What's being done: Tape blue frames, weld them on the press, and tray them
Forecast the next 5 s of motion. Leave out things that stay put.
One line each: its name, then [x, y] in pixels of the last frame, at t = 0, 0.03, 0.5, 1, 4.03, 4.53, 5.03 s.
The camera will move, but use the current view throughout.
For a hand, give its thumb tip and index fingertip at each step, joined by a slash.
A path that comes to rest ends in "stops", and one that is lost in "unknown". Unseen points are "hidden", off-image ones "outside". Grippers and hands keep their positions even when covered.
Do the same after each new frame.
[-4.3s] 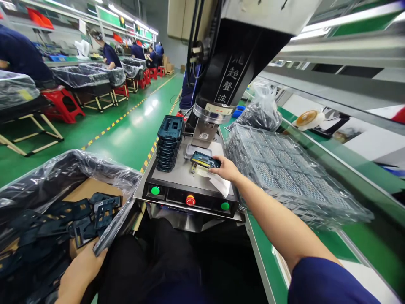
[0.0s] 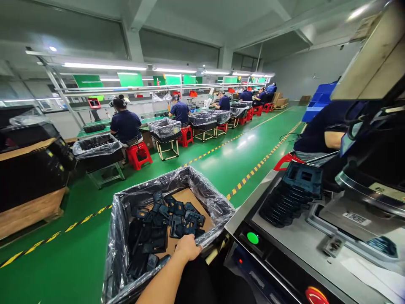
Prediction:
blue plastic frame: [373, 244] [373, 244] [373, 244] [373, 244] outside outside outside

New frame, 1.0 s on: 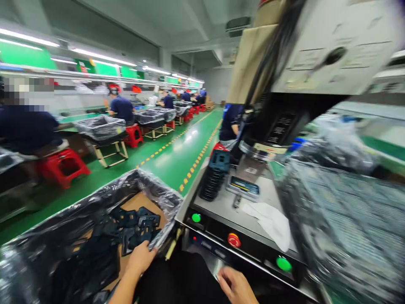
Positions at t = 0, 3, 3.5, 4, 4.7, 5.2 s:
blue plastic frame: [244, 186] [208, 293] outside outside outside [220, 283]
right hand: [222, 267]/[221, 274] [213, 294]/outside outside outside [228, 276]/[220, 290] outside/[221, 266]

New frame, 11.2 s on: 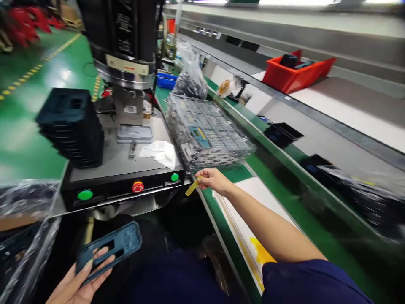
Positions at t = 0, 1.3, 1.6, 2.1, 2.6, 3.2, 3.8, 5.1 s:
blue plastic frame: [110, 251] [105, 247] [106, 246] [101, 248] [100, 249] [101, 252] [115, 214] [134, 130]
yellow tape strip: [192, 187] [105, 258] [101, 262] [103, 258] [104, 257] [102, 261] [111, 223] [132, 131]
left hand: [91, 261]/[93, 249] [92, 259]/[96, 247] [105, 257]/[97, 248] [99, 258]/[92, 250] [96, 259]/[89, 252] [98, 262]/[91, 253] [83, 265]/[90, 249] unknown
right hand: [196, 181]/[195, 178] [114, 246]/[117, 245] [114, 250]/[113, 250] [131, 240]/[122, 222] [129, 254]/[120, 248] [129, 258]/[110, 247] [134, 222]/[124, 194] [138, 132]/[138, 125]

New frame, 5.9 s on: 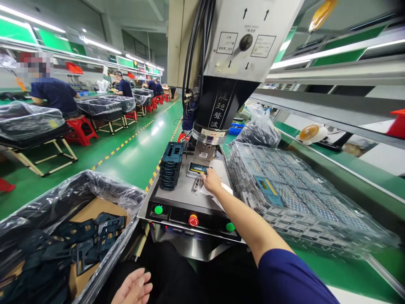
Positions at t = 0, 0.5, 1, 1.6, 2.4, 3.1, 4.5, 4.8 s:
right hand: [202, 173]/[204, 171] [213, 221]/[218, 233] [220, 228]/[223, 237] [177, 291]/[179, 291] [188, 227]/[191, 234] [203, 174]/[203, 173] [200, 171]/[200, 175] [200, 171]/[200, 173]

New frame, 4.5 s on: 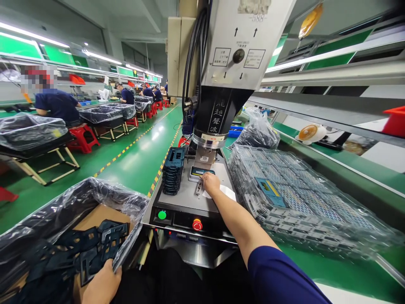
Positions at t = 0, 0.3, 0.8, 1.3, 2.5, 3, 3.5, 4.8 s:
blue plastic frame: [202, 173] [202, 172] [202, 173] [204, 178] outside [172, 303] [171, 301] [168, 287]
yellow tape strip: [200, 173] [200, 173] [200, 174] [200, 182] hidden hidden [169, 288] [162, 278]
left hand: [117, 264]/[116, 269] [118, 263]/[116, 268] [118, 263]/[116, 268] [118, 263]/[115, 268] [166, 291]/[164, 290] [168, 286]/[151, 264] [157, 277]/[155, 269] [150, 269]/[151, 268]
right hand: [202, 175]/[202, 179] [201, 175]/[202, 178] [202, 175]/[203, 179] [205, 184]/[204, 185] [179, 297]/[175, 291] [174, 272]/[170, 285] [178, 263]/[173, 281] [180, 252]/[177, 265]

